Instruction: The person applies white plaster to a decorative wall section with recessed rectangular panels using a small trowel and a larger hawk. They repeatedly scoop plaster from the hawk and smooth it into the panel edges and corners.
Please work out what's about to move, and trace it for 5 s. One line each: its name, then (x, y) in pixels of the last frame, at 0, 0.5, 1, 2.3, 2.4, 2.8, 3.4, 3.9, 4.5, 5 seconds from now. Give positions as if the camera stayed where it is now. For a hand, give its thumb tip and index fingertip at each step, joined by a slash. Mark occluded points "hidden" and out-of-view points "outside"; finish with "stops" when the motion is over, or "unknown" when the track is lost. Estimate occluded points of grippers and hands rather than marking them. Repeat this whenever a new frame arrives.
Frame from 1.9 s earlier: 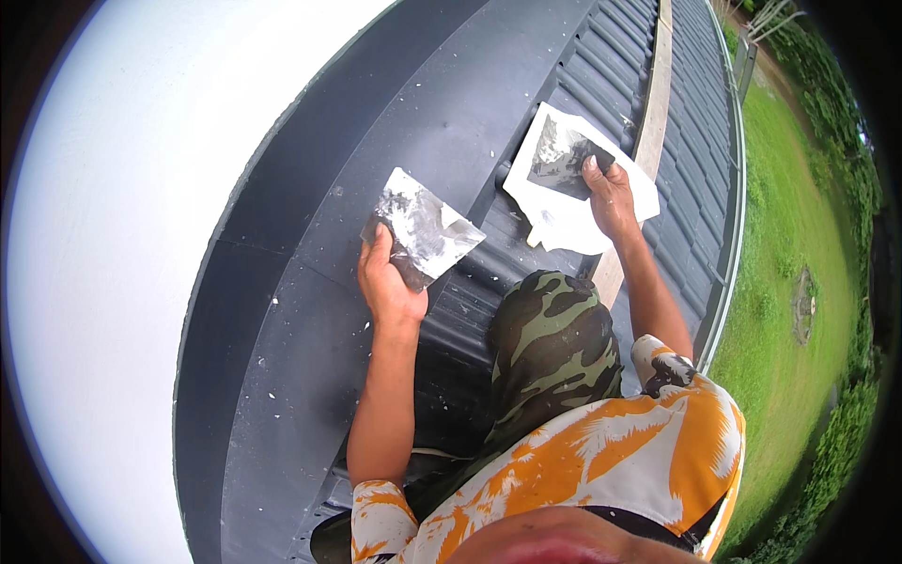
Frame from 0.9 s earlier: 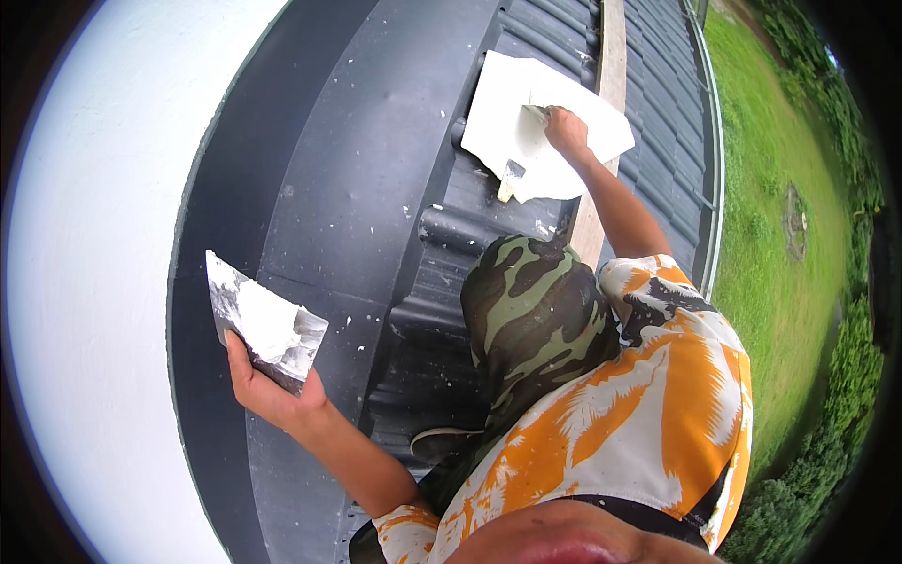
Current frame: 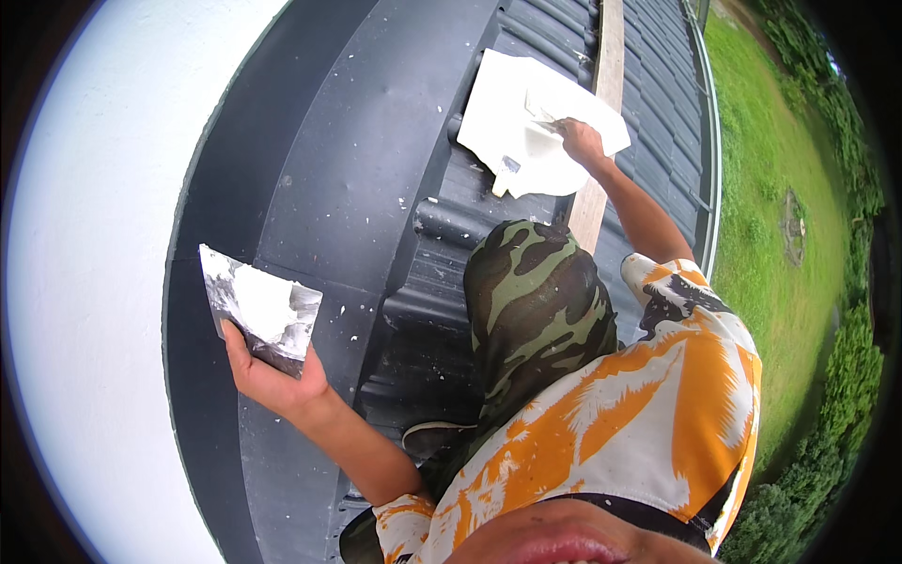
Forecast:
wide metal scraper with black grip (hawk): (261, 310) (283, 276) (326, 257) (212, 343) (210, 342) (205, 353) (205, 353) (208, 351) (230, 321) (316, 266)
wide flat metal scraper blade: (547, 125) (537, 127) (360, 210) (574, 131) (577, 126) (571, 102) (575, 115) (580, 122) (567, 133) (512, 141)
left hand: (222, 325)/(224, 296) (248, 286)/(254, 257) (296, 267)/(304, 239) (201, 351)/(201, 329) (198, 353)/(198, 330) (194, 365)/(193, 340) (195, 364)/(193, 340) (197, 362)/(196, 339) (210, 334)/(210, 308) (283, 275)/(289, 253)
right hand: (563, 132)/(558, 125) (541, 129)/(537, 122) (395, 221)/(343, 246) (592, 129)/(578, 124) (597, 126)/(583, 119) (593, 101)/(575, 94) (601, 111)/(578, 104) (603, 130)/(584, 118) (589, 139)/(573, 128) (518, 147)/(496, 137)

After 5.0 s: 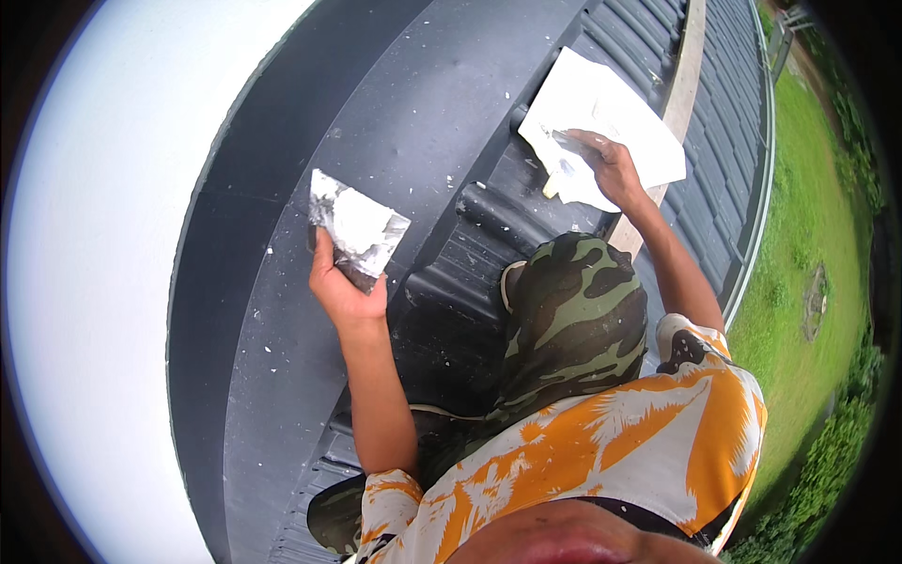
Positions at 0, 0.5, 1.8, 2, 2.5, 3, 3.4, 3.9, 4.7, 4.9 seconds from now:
wide metal scraper with black grip (hawk): (354, 228) (390, 224) (273, 261) (277, 265) (273, 234) hidden hidden hidden hidden hidden
wide flat metal scraper blade: (578, 147) (445, 159) (632, 193) (632, 193) (632, 193) (632, 193) hidden hidden hidden hidden
small putty knife with wooden handle: (554, 182) hidden (556, 179) (558, 187) (577, 138) (636, 218) (620, 303) hidden hidden hidden
left hand: (316, 231)/(327, 210) (345, 225)/(355, 203) (248, 270)/(253, 244) (242, 271)/(248, 243) (231, 224)/(258, 194) unknown
right hand: (584, 154)/(563, 139) (492, 180)/(439, 184) (559, 195)/(550, 204) (556, 189)/(549, 193) (594, 140)/(598, 133) (633, 262)/(646, 282) unknown

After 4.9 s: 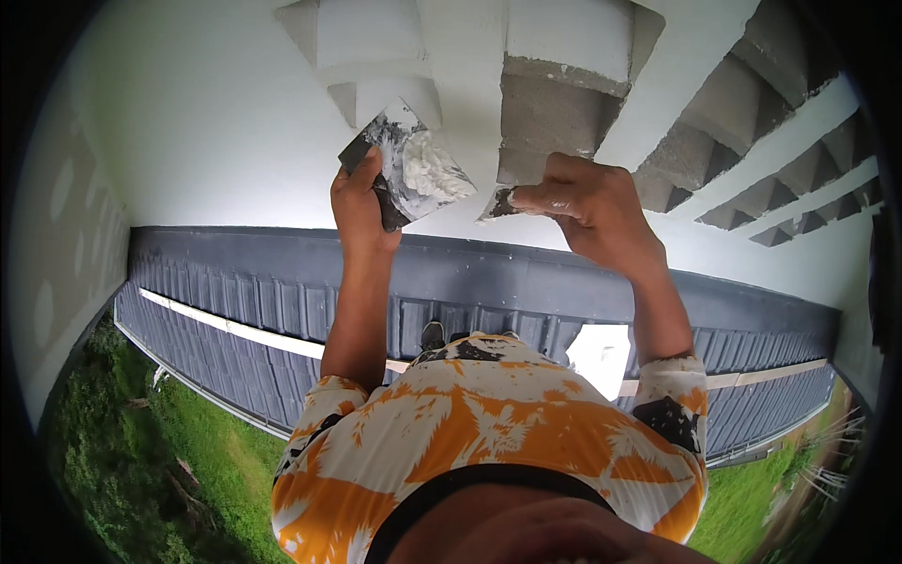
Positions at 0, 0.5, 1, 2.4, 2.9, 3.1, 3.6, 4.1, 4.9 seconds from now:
wide metal scraper with black grip (hawk): (409, 166) (320, 212) (276, 225) (274, 233) (273, 239) stops
small putty knife with wooden handle: (507, 203) outside outside outside outside outside outside (580, 26) outside
left hand: (369, 152)/(379, 140) (297, 201)/(308, 189) (256, 222)/(268, 211) (255, 228)/(267, 218) (256, 234)/(268, 225) stops
right hand: (546, 209)/(520, 189) (574, 28)/outside (563, 7)/outside outside outside outside outside (598, 35)/(594, 38) (555, 4)/outside

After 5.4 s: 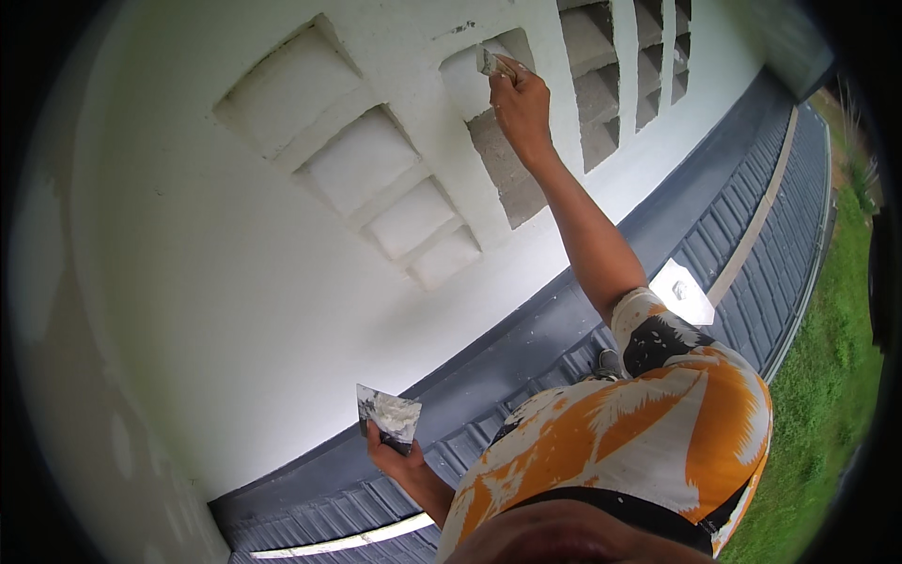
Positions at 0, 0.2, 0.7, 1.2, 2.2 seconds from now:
wide metal scraper with black grip (hawk): (388, 416) (397, 399) (440, 388) (452, 386) (453, 354)
small putty knife with wooden handle: (492, 63) (498, 77) (462, 77) (491, 76) (444, 43)
left hand: (366, 421)/(369, 408) (376, 406)/(378, 391) (416, 395)/(416, 377) (428, 392)/(427, 375) (426, 362)/(425, 346)
right hand: (497, 77)/(494, 62) (505, 85)/(491, 77) (473, 90)/(459, 78) (508, 86)/(491, 75) (468, 38)/(471, 30)

